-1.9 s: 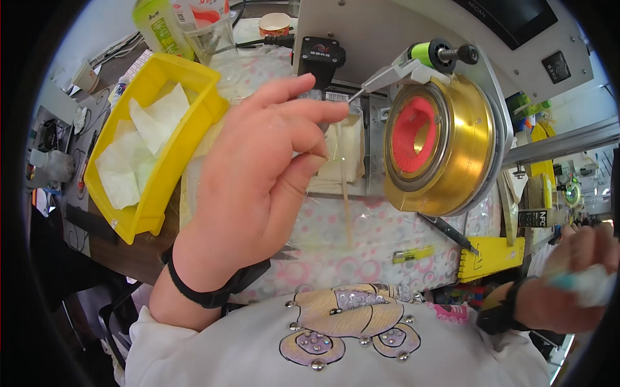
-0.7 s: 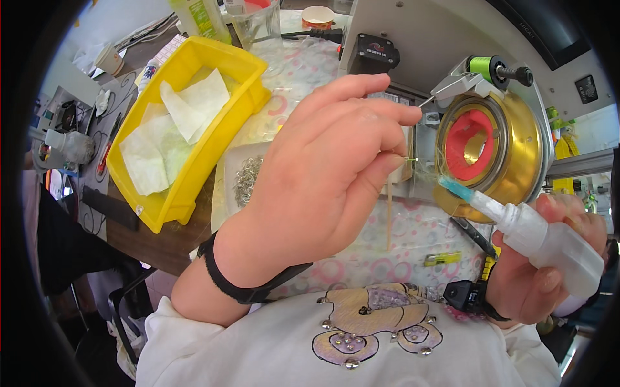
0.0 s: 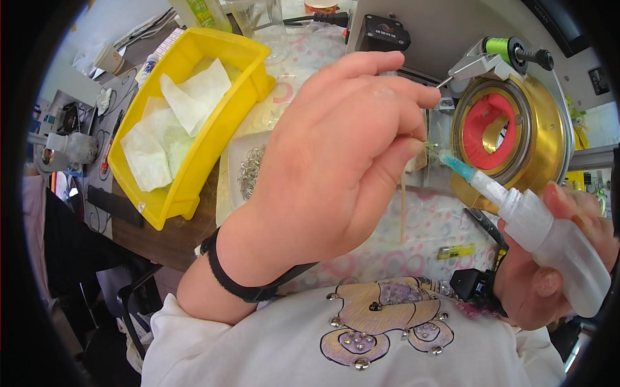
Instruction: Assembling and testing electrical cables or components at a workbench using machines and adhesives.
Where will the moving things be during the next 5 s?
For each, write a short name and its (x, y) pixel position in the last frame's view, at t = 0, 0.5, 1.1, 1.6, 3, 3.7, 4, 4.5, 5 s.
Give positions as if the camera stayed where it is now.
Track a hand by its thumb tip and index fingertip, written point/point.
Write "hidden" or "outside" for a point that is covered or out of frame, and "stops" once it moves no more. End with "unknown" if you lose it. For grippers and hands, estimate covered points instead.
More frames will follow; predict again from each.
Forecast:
white glue bottle with teal nozzle: (542, 232) (607, 259) hidden (600, 232) hidden hidden hidden hidden hidden
black thread snips: (486, 226) (486, 226) (486, 226) (486, 226) (569, 197) (556, 209) (550, 217) (519, 288) (464, 222)
left hand: (399, 141)/(406, 137) (400, 147)/(407, 143) (324, 103)/(333, 107) (318, 108)/(328, 109) (386, 140)/(394, 141) (390, 141)/(395, 140) (392, 144)/(397, 143) (387, 140)/(392, 139) (445, 111)/(455, 104)

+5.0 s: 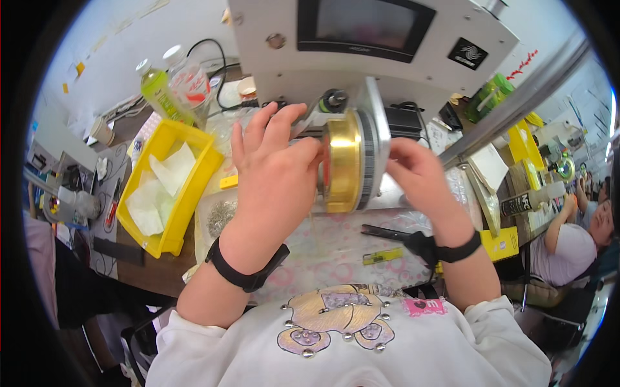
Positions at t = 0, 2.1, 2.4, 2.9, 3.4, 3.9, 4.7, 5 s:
small metal hook with thin line: hidden (415, 222) (366, 253) (397, 323) (422, 304) (473, 328) (487, 262) (487, 261)
left hand: (307, 157)/(311, 150) (406, 234)/(405, 231) (365, 235)/(363, 236) (416, 332)/(380, 312) (408, 298)/(425, 305) (453, 327)/(467, 328) (430, 254)/(454, 222) (436, 263)/(457, 229)
right hand: (381, 164)/(374, 152) (426, 223)/(425, 219) (433, 227)/(428, 211) (461, 155)/(477, 146) (453, 312)/(448, 296) (477, 330)/(488, 324) (486, 267)/(484, 266) (489, 263)/(488, 264)

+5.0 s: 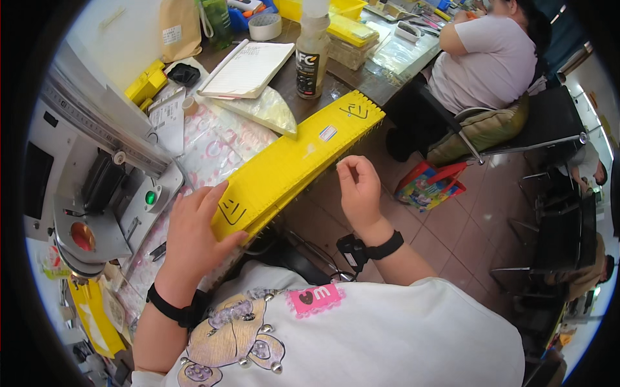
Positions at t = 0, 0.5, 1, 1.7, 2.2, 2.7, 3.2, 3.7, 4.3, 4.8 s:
white glue bottle with teal nozzle: (315, 7) (315, 7) (315, 7) (325, 1) (369, 18) (201, 173) (169, 212) (164, 220) (171, 209) (193, 191)
small metal hook with thin line: (337, 164) (293, 196) hidden hidden hidden hidden hidden hidden hidden hidden
small metal hook with thin line: hidden hidden hidden hidden hidden hidden hidden (94, 244) (119, 241) (92, 231)
left hand: (236, 235)/(222, 184) (245, 240)/(234, 195) (248, 239)/(236, 200) (251, 240)/(238, 200) (250, 238)/(236, 198) (118, 246)/(100, 197) (83, 256)/(75, 231) (95, 251)/(92, 250) (119, 248)/(118, 242) (89, 238)/(91, 237)
right hand: (341, 166)/(343, 166) (297, 199)/(299, 196) (302, 209)/(305, 203) (313, 1)/outside (415, 38)/(405, 19) (246, 188)/(241, 125) (201, 219)/(200, 167) (194, 228)/(190, 176) (194, 203)/(187, 177) (213, 188)/(206, 168)

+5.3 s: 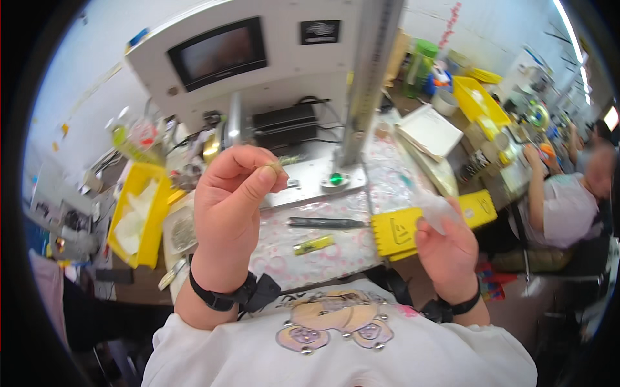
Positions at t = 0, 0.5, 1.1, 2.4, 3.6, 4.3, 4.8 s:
white glue bottle with teal nozzle: (433, 208) (442, 198) (439, 201) (432, 204) (408, 202) (361, 239) (164, 241)
left hand: (264, 172)/(267, 167) (120, 218)/(113, 215) (109, 205)/(103, 185) (97, 191)/(100, 187) (79, 195)/(66, 167) (341, 244)/(349, 212) (141, 235)/(147, 212)
right hand: (448, 218)/(447, 202) (451, 208)/(444, 187) (450, 210)/(442, 187) (442, 209)/(434, 189) (428, 205)/(421, 181) (388, 244)/(378, 218) (499, 295)/(493, 280)

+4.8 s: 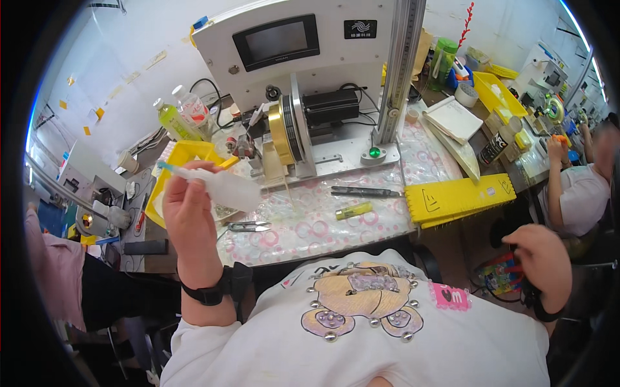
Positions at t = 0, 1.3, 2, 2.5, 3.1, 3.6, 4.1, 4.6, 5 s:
white glue bottle with teal nozzle: (223, 189) (410, 185) (400, 185) (397, 188) (386, 190) (384, 194) (386, 198) (388, 202) (387, 204)
yellow-green lighter: (354, 210) (318, 181) (240, 154) (286, 180) (316, 157) (329, 158) (320, 162) stops
left hand: (202, 181)/(208, 164) (313, 198)/(320, 184) (258, 197)/(250, 158) (306, 187)/(307, 175) (308, 157)/(318, 191) (327, 163)/(325, 186) (316, 165)/(318, 191) (332, 173)/(326, 190) (328, 172)/(323, 189)
right hand: (519, 254)/(512, 238) (406, 205)/(406, 179) (400, 207)/(396, 179) (396, 210)/(392, 184) (386, 211)/(383, 186) (384, 217)/(382, 190) (384, 221)/(385, 192) (385, 225)/(386, 197) (385, 227)/(385, 199)

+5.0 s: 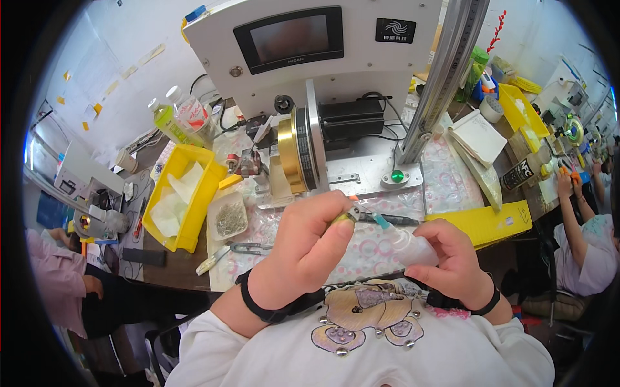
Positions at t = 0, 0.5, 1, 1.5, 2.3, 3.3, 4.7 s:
white glue bottle with teal nozzle: (412, 249) (422, 248) (432, 246) (430, 244) (432, 243) (581, 160) (512, 223)
yellow-green lighter: (346, 218) (316, 234) (353, 253) (347, 238) (356, 239) (331, 238) (407, 226)
left hand: (354, 229)/(343, 235) (314, 241)/(317, 246) (354, 258)/(343, 256) (342, 240)/(339, 248) (348, 243)/(341, 250) (339, 238)/(324, 243) (413, 221)/(389, 245)
right hand: (406, 274)/(410, 242) (408, 269)/(421, 240) (421, 257)/(436, 234) (428, 252)/(438, 230) (429, 251)/(440, 228) (581, 159)/(583, 157) (524, 223)/(521, 208)

